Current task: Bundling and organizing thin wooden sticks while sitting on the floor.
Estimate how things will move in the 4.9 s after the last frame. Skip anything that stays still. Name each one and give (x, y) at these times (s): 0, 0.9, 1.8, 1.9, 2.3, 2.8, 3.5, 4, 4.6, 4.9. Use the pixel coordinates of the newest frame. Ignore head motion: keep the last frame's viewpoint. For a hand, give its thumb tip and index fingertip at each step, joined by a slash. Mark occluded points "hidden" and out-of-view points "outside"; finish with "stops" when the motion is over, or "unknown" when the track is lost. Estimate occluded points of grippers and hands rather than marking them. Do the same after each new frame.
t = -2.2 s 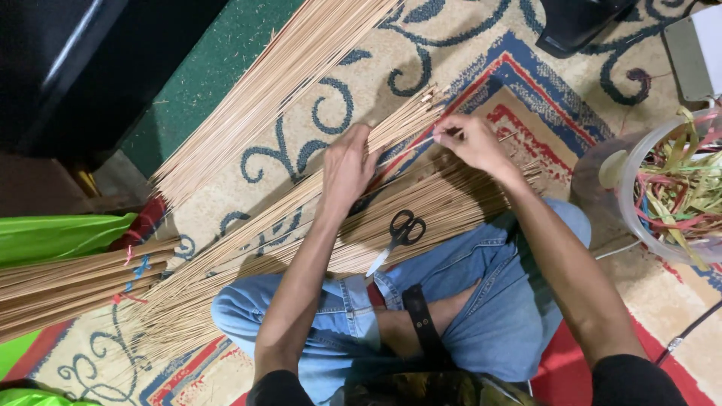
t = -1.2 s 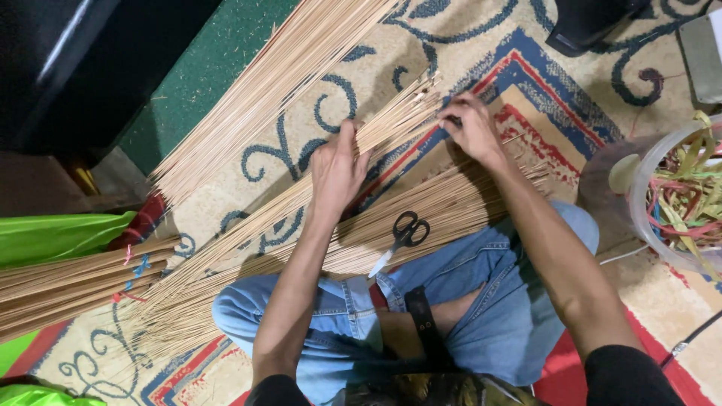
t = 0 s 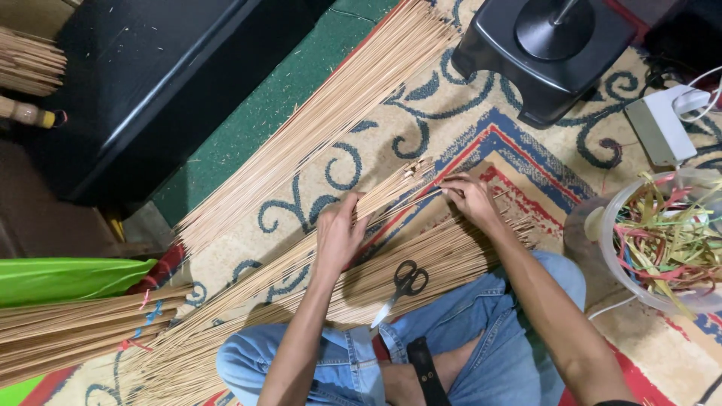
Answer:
untied bundle of thin wooden sticks: (296, 256) (294, 258) (302, 245) (304, 246) (301, 250) (302, 247) (303, 242) (303, 240) (299, 240) (304, 246)
left hand: (369, 218)/(365, 203) (367, 218)/(363, 207) (373, 222)/(371, 198) (379, 219)/(376, 201) (369, 226)/(364, 214) (381, 213)/(375, 203) (381, 214)/(377, 198) (379, 214)/(377, 198) (363, 215)/(361, 199) (386, 221)/(382, 206)
right hand: (446, 192)/(440, 188) (443, 193)/(440, 189) (444, 194)/(443, 192) (437, 189)/(435, 184) (444, 202)/(444, 200) (429, 178)/(428, 156) (441, 177)/(438, 156) (441, 194)/(439, 190) (443, 194)/(446, 191) (442, 183)/(441, 162)

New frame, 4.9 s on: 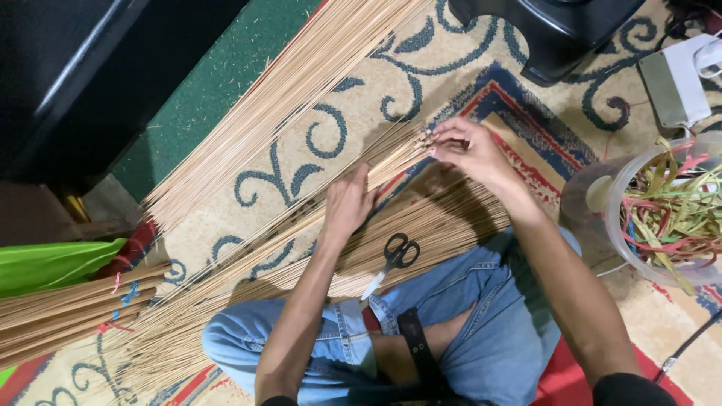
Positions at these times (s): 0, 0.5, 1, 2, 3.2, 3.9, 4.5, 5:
untied bundle of thin wooden sticks: (287, 228) (281, 224) (279, 229) (276, 230) (264, 236) (278, 242) stops
left hand: (375, 197)/(371, 181) (352, 193)/(348, 177) (350, 197)/(350, 170) (354, 195)/(350, 178) (348, 186)/(345, 171) (364, 192)/(361, 180) stops
right hand: (436, 155)/(436, 131) (433, 155)/(433, 152) (432, 151)/(432, 146) (420, 153)/(421, 147) (434, 168)/(428, 167) (424, 159)/(422, 151) (428, 179)/(431, 177) (436, 168)/(434, 159)

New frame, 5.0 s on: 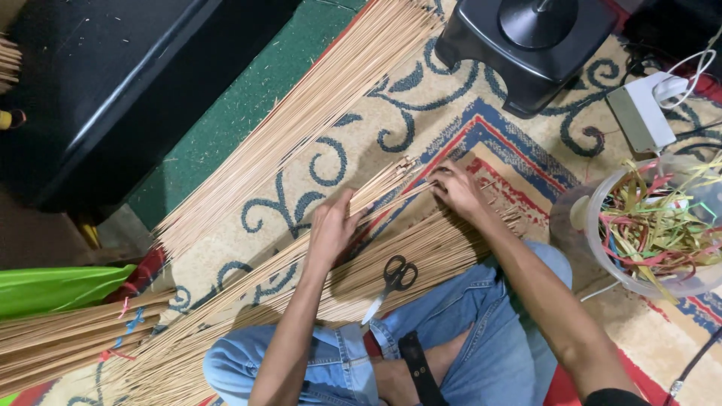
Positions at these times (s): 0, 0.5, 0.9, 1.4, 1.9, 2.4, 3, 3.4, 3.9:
untied bundle of thin wooden sticks: (280, 261) (283, 258) (283, 255) (281, 253) (284, 253) (290, 262) (306, 278) (309, 279) (317, 280)
left hand: (366, 218)/(359, 207) (361, 218)/(356, 206) (364, 213)/(360, 196) (355, 211)/(350, 192) (361, 215)/(356, 201) (376, 227)/(371, 213) (411, 242)/(403, 230) (415, 243)/(405, 242) (363, 262)/(359, 255)
right hand: (433, 194)/(430, 186) (424, 189)/(425, 163) (426, 192)/(424, 186) (426, 199)/(426, 195) (428, 205)/(429, 183) (431, 189)/(435, 177) (466, 181)/(441, 148) (432, 229)/(447, 155) (472, 207)/(474, 209)

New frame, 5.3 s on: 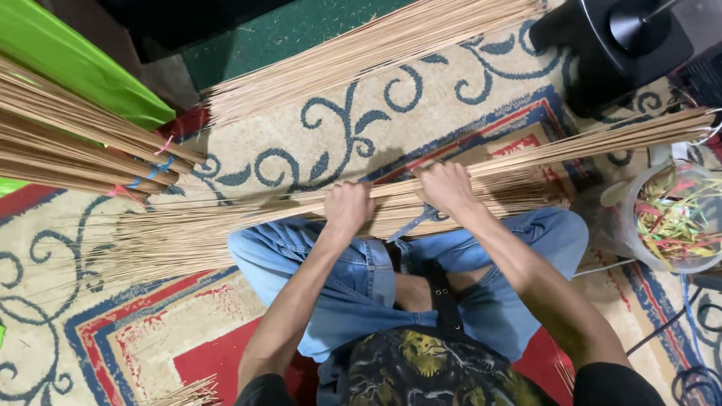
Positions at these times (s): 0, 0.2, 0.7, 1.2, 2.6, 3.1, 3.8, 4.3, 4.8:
untied bundle of thin wooden sticks: (434, 180) (427, 181) (457, 164) (455, 149) (452, 148) (443, 143) stops
left hand: (365, 199)/(369, 192) (357, 199)/(356, 195) (373, 186)/(369, 182) (392, 145)/(379, 131) (386, 151)/(376, 146) (385, 173)/(377, 158) (382, 228)/(379, 209) (384, 214)/(381, 211) (388, 217)/(383, 217)
right hand: (421, 192)/(419, 180) (442, 183)/(438, 172) (432, 175)/(432, 168) (429, 151)/(445, 144) (425, 149)/(423, 143) (420, 166)/(417, 157) (422, 226)/(420, 214) (427, 213)/(427, 208) (409, 217)/(413, 214)

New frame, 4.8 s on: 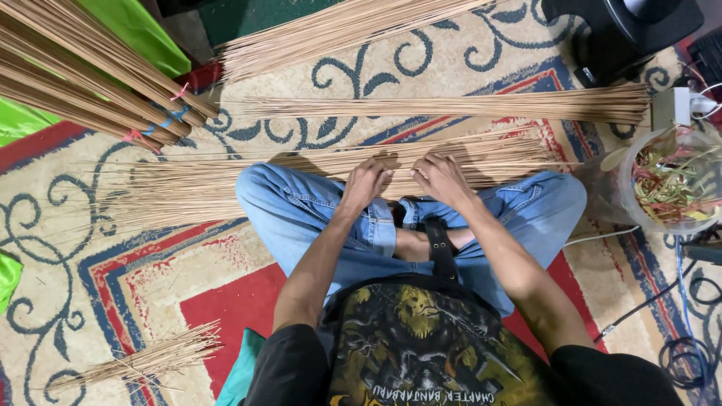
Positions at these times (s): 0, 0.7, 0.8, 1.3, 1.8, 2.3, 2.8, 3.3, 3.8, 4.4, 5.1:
single thin wooden stick: hidden (425, 153) (422, 149) (413, 135) (393, 124) (382, 118) (376, 105) (364, 103) (364, 106) (372, 105) hidden
left hand: (391, 173)/(386, 174) (398, 156)/(393, 162) (377, 154)/(373, 159) (367, 146)/(361, 148) (371, 127)/(367, 127) (358, 120)/(356, 124) (345, 109)/(338, 110) (338, 106)/(333, 106) (328, 108)/(324, 104) (342, 123)/(337, 108) (389, 174)/(385, 161)
right hand: (412, 172)/(416, 171) (414, 159)/(415, 156) (435, 154)/(436, 152) (447, 136)/(446, 134) (429, 126)/(430, 127) (394, 122)/(396, 123) (391, 107)/(394, 112) (395, 103)/(390, 100) (397, 105)/(395, 102) (401, 109)/(399, 104) (450, 199)/(448, 191)

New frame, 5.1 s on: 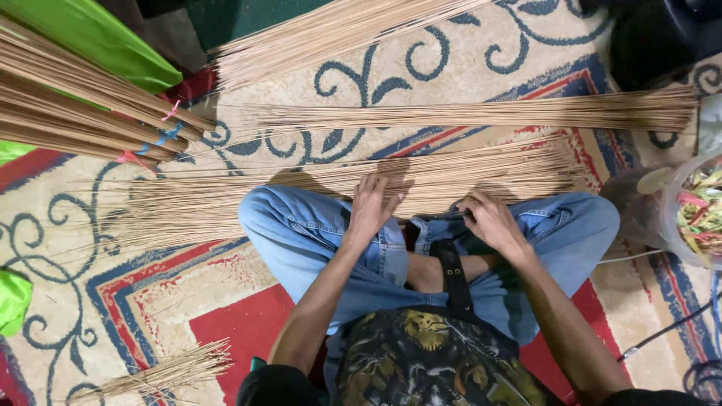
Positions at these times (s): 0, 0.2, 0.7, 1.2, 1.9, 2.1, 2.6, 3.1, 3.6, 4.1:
black-handled scissors: (453, 211) (457, 209) (463, 175) (344, 160) (209, 167) (202, 169) (198, 167) (197, 167) (206, 167) (345, 170)
left hand: (401, 198)/(397, 183) (391, 200)/(386, 187) (351, 187)/(347, 182) (253, 173)/(255, 172) (212, 168)/(212, 159) (212, 167)/(209, 155) (213, 163)/(202, 153) (202, 163)/(206, 164) (196, 168)/(200, 169) (193, 171)/(193, 163)
right hand: (466, 221)/(464, 213) (468, 223)/(468, 209) (475, 194)/(478, 182) (337, 171)/(339, 179) (208, 155)/(215, 194) (197, 158)/(212, 196) (190, 159)/(206, 193) (183, 162)/(205, 193) (193, 169)/(212, 192) (359, 177)/(360, 168)

